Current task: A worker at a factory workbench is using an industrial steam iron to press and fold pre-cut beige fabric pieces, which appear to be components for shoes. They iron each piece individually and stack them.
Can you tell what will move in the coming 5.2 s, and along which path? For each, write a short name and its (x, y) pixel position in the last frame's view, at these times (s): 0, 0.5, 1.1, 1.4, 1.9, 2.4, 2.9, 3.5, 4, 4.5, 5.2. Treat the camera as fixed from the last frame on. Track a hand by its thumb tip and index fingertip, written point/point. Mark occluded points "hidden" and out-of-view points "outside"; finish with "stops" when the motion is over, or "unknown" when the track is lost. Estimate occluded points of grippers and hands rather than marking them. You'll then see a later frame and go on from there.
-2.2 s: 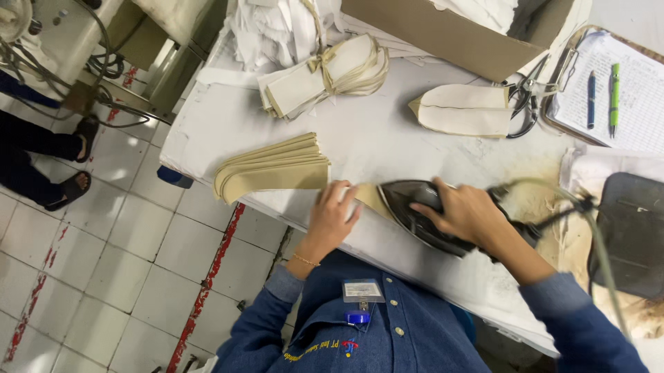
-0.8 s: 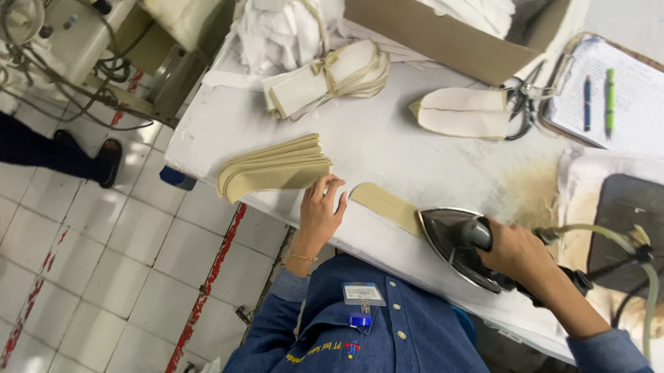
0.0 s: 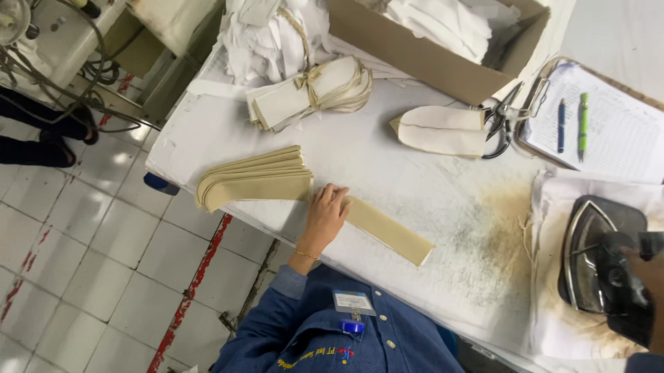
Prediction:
black steam iron: (607, 264) (593, 258) (593, 258) (593, 258) (593, 258) (613, 267) (471, 266) (413, 229) (430, 255) (592, 275) (599, 259)
beige fabric piece: (384, 228) (295, 208) (262, 191) stops
beige fabric piece: (440, 131) (440, 131) (430, 130) (422, 150) (397, 264) (388, 243) (410, 229) (356, 210) (356, 210) (404, 230) (424, 241)
left hand: (350, 209)/(348, 197) (261, 208)/(262, 207) (251, 212)/(230, 205) (343, 223)/(345, 218) (378, 241)/(387, 244) (392, 267)/(407, 226) (402, 248)/(417, 206) (334, 211)/(334, 196) (348, 210)/(349, 199) (369, 220)/(358, 208) (383, 206)/(378, 201)
right hand: (613, 235)/(643, 233) (353, 209)/(356, 206) (434, 135)/(435, 124) (440, 162)/(438, 158) (473, 250)/(465, 234) (629, 244)/(648, 255) (464, 275)/(492, 258) (395, 240)/(407, 210) (435, 271)/(429, 236) (598, 261)/(620, 263) (477, 255)/(482, 246)

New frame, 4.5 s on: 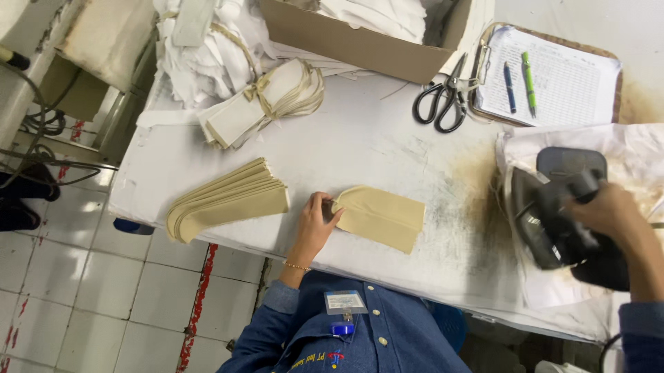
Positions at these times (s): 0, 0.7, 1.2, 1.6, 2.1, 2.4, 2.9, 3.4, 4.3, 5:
black steam iron: (560, 220) (563, 203) (563, 203) (563, 203) (563, 203) (563, 203) (563, 203) (563, 203) (478, 251) (377, 208)
beige fabric piece: (379, 217) (400, 223) (390, 217) (362, 222) (355, 221) (356, 223) (363, 224) (356, 221) (349, 221) (310, 212)
left hand: (344, 214)/(331, 205) (352, 198)/(346, 194) (338, 209)/(331, 194) (328, 201)/(319, 200) (332, 226)/(342, 205) (333, 229)/(342, 205) (352, 236)/(369, 221) (382, 254)/(398, 234) (386, 254)/(396, 230) (312, 211)/(303, 192)
right hand: (562, 205)/(581, 203) (452, 226)/(456, 215) (434, 227)/(450, 208) (406, 229)/(414, 226) (379, 258)/(378, 227) (387, 261)/(387, 229) (401, 258)/(402, 232) (540, 208)/(546, 188) (480, 249)/(492, 228) (351, 206)/(367, 184)

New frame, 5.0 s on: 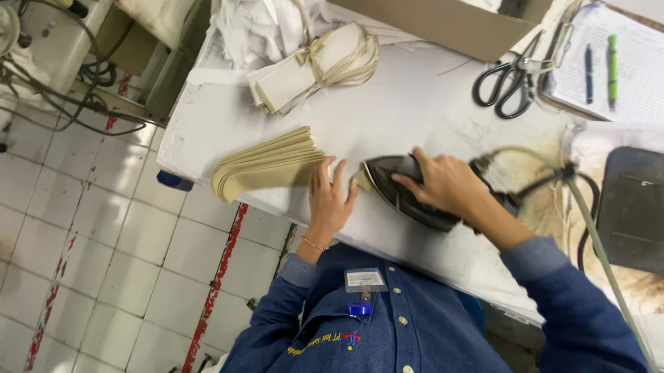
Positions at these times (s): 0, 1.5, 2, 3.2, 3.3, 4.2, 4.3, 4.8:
black steam iron: (425, 192) (450, 214) (620, 244) hidden hidden hidden hidden hidden
beige fabric piece: (362, 180) (362, 180) (414, 200) (254, 188) (247, 191) hidden hidden hidden
left hand: (355, 186)/(347, 166) (328, 183)/(330, 175) (368, 182)/(371, 175) (246, 180)/(234, 180) (245, 180)/(231, 179) (239, 183)/(224, 175) (247, 187)/(219, 164) (263, 188)/(251, 150)
right hand: (399, 186)/(418, 166) (455, 219)/(461, 190) (628, 225)/(640, 227) (327, 172)/(333, 166) (324, 171)/(330, 157) (313, 177)/(304, 150) (313, 177)/(303, 149) (310, 170)/(303, 152)

